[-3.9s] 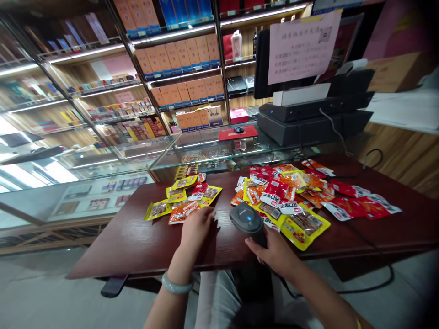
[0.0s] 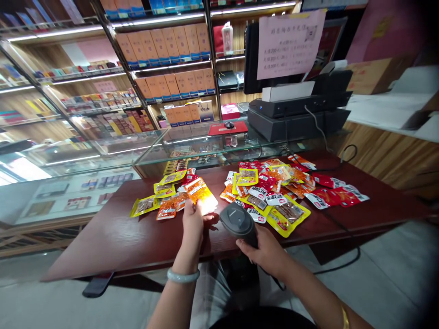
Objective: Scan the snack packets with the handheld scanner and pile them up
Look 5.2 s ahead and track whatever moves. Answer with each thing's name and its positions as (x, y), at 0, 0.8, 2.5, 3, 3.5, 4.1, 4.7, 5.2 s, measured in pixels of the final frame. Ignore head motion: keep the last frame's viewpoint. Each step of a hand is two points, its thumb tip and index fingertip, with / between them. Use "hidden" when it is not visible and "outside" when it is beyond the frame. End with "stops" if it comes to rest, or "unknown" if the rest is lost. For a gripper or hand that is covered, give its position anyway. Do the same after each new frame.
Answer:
handheld barcode scanner: (238, 223) (244, 219) (248, 210) (250, 211) (232, 220) (233, 214) (246, 208) (240, 214)
orange snack packet: (202, 196) (244, 181) hidden hidden hidden hidden hidden hidden
orange snack packet: (181, 200) (182, 200) (242, 177) (245, 181) (245, 181) (245, 181) hidden hidden
orange snack packet: (167, 209) (167, 209) (167, 209) (179, 208) (190, 207) (214, 202) (247, 180) (254, 176)
left hand: (205, 199)/(199, 202) (189, 195)/(183, 196) (238, 188)/(229, 190) (186, 197)/(178, 198) (180, 213)/(177, 216) (208, 208)/(200, 212) (239, 181)/(233, 178) (202, 190)/(196, 182)
right hand: (238, 241)/(234, 231) (241, 236)/(239, 229) (246, 225)/(244, 218) (247, 225)/(248, 226) (232, 236)/(229, 225) (233, 231)/(230, 223) (245, 224)/(242, 216) (240, 229)/(238, 221)

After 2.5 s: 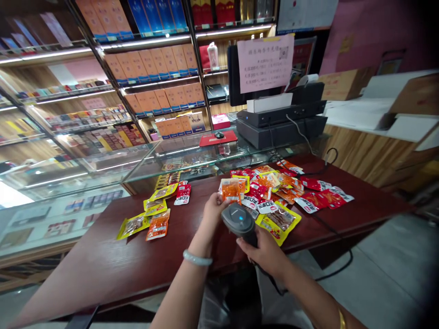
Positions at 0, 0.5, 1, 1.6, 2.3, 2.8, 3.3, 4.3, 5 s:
handheld barcode scanner: (239, 222) (241, 223) (224, 235) (224, 228) (238, 221) (232, 227) (230, 228) (241, 217) (240, 222)
orange snack packet: (158, 225) (171, 224) (182, 224) (206, 216) (238, 191) (245, 185) (245, 185) (245, 185) hidden
red and white snack packet: (182, 195) (182, 195) (182, 195) (182, 195) (182, 195) (183, 193) (194, 208) (229, 189) (243, 182)
left hand: (230, 199)/(221, 202) (177, 213)/(169, 215) (172, 230)/(169, 234) (200, 223)/(192, 228) (230, 192)/(224, 190) (194, 203)/(189, 195) (190, 213)/(184, 209) (233, 194)/(229, 191) (178, 196)/(171, 188)
right hand: (238, 238)/(235, 231) (239, 239)/(241, 239) (224, 252)/(221, 240) (225, 246)/(222, 237) (237, 238)/(234, 229) (232, 244)/(230, 235) (231, 245)/(228, 235) (240, 233)/(236, 224) (238, 238)/(239, 234)

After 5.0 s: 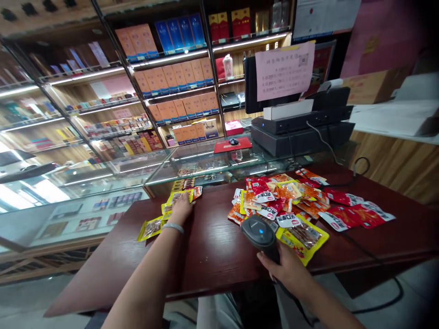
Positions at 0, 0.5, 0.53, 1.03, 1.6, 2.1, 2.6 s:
handheld barcode scanner: (260, 234) (259, 236) (259, 237) (255, 241) (258, 237) (263, 232) (273, 230)
yellow snack packet: (180, 196) (198, 215) (199, 216) (208, 209) (212, 203) (228, 208) (271, 185)
orange snack packet: (196, 192) (215, 225) (216, 226) (220, 238) stops
left hand: (194, 201)/(187, 192) (200, 227)/(200, 222) (198, 226)/(196, 224) (208, 218)/(192, 207) (205, 207)/(200, 210) (221, 210)/(216, 213) (253, 196)/(248, 191)
right hand: (258, 251)/(258, 246) (258, 254)/(254, 242) (258, 255)/(254, 243) (256, 261)/(251, 249) (258, 256)/(254, 245) (261, 250)/(257, 244) (272, 248)/(267, 238)

